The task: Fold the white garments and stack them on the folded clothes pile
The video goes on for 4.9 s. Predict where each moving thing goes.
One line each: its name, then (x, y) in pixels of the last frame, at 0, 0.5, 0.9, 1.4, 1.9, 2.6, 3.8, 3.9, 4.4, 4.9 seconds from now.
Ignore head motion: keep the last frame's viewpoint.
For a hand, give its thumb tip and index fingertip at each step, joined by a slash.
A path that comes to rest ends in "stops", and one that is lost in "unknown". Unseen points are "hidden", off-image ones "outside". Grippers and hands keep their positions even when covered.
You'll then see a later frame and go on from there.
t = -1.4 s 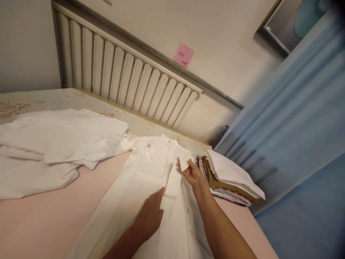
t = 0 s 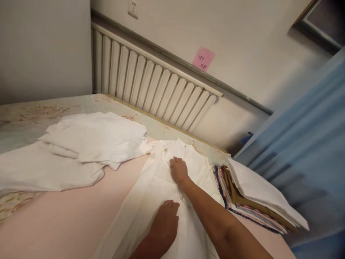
white long-sleeved shirt: (171, 199) (173, 201) (176, 203) (177, 204) (176, 204) (176, 204) (173, 198) (173, 198) (174, 199) (175, 200)
left hand: (174, 217)/(180, 206) (177, 209)/(181, 209) (184, 210)/(182, 210) (184, 209)/(178, 199) (170, 211)/(175, 204) (170, 206)/(175, 201) (175, 201)/(174, 193) (176, 202)/(174, 195) (175, 203)/(175, 198) (169, 200)/(171, 195)
right hand: (172, 165)/(170, 164) (197, 153)/(193, 153) (219, 202)/(213, 202) (212, 244)/(203, 246) (204, 252)/(197, 257) (197, 249)/(191, 254) (186, 173)/(182, 172) (184, 176)/(180, 176) (179, 195)/(177, 184) (177, 198)/(176, 186)

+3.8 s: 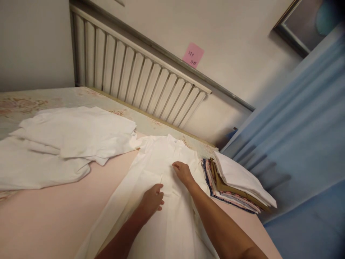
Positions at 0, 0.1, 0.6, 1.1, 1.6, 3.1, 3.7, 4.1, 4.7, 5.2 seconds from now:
white long-sleeved shirt: (162, 190) (162, 190) (163, 190) (164, 192) (164, 193) (164, 192) (165, 194) stops
left hand: (163, 193)/(163, 186) (164, 193)/(164, 188) (164, 194)/(164, 189) (158, 192)/(160, 188) (160, 190)/(162, 191) (160, 193)/(163, 193) (159, 192)/(163, 192) (159, 193)/(163, 193) (159, 193)/(162, 193) (157, 197)/(158, 186)
right hand: (175, 167)/(171, 166) (173, 169)/(169, 169) (168, 187)/(166, 177) (166, 190)/(165, 179) (166, 189)/(165, 179) (166, 188)/(165, 178) (199, 189)/(197, 184) (210, 201)/(210, 203) (214, 203)/(214, 206) (217, 210)/(217, 218)

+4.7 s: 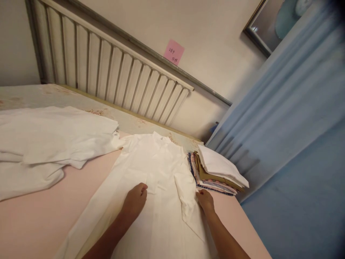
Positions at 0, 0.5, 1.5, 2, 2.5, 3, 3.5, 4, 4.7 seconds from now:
left hand: (144, 190)/(147, 190) (141, 194)/(142, 184) unknown
right hand: (198, 192)/(198, 195) (201, 198)/(201, 205) (202, 205)/(203, 214) (205, 217)/(201, 214) (207, 224)/(204, 213) (207, 226)/(203, 213) (208, 227)/(204, 213) (211, 225)/(206, 213) (212, 226)/(207, 214)

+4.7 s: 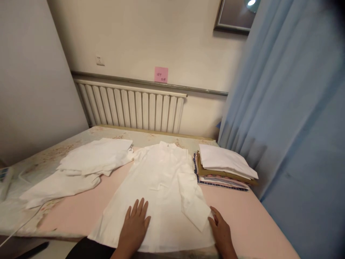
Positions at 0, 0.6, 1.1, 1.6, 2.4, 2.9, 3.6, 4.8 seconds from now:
left hand: (147, 216)/(148, 203) (144, 224)/(146, 211) (100, 215)/(98, 217) (103, 217)/(100, 225) (98, 220)/(98, 219) (98, 222)/(98, 219) (119, 183)/(120, 185) (136, 162)/(135, 159)
right hand: (211, 217)/(210, 208) (210, 218)/(210, 208) (210, 221)/(209, 211) (211, 223)/(209, 213) (216, 223)/(213, 216) (182, 201)/(180, 194) (156, 198)/(155, 186) (157, 197)/(154, 186)

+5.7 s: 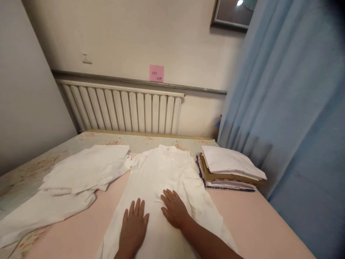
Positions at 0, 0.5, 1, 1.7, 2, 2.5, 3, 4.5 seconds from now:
white long-sleeved shirt: (161, 199) (161, 199) (165, 200) (166, 203) (167, 204) (164, 204) (160, 201) (161, 199)
left hand: (146, 215)/(144, 202) (147, 219)/(143, 205) (146, 219)/(143, 205) (146, 219)/(143, 205) (146, 219)/(143, 206) (145, 220)/(143, 206) (145, 219)/(143, 207) (156, 213)/(155, 207)
right hand: (163, 208)/(160, 196) (179, 204)/(175, 194) (203, 206)/(202, 207) (226, 148)/(224, 150) (220, 138)/(218, 141) (198, 134)/(197, 137) (164, 177)/(161, 178) (229, 227)/(229, 230)

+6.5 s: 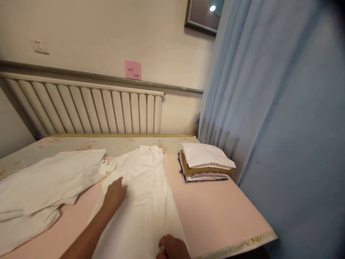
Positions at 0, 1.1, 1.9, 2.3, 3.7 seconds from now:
white long-sleeved shirt: (139, 201) (139, 212) (140, 213) (139, 213) (137, 214)
left hand: (128, 190)/(128, 184) (159, 257)/(160, 248) outside/(162, 254) outside outside/(86, 258)
right hand: (163, 257)/(159, 247) (189, 244)/(188, 248) (194, 252)/(193, 256) (192, 252)/(192, 256) outside

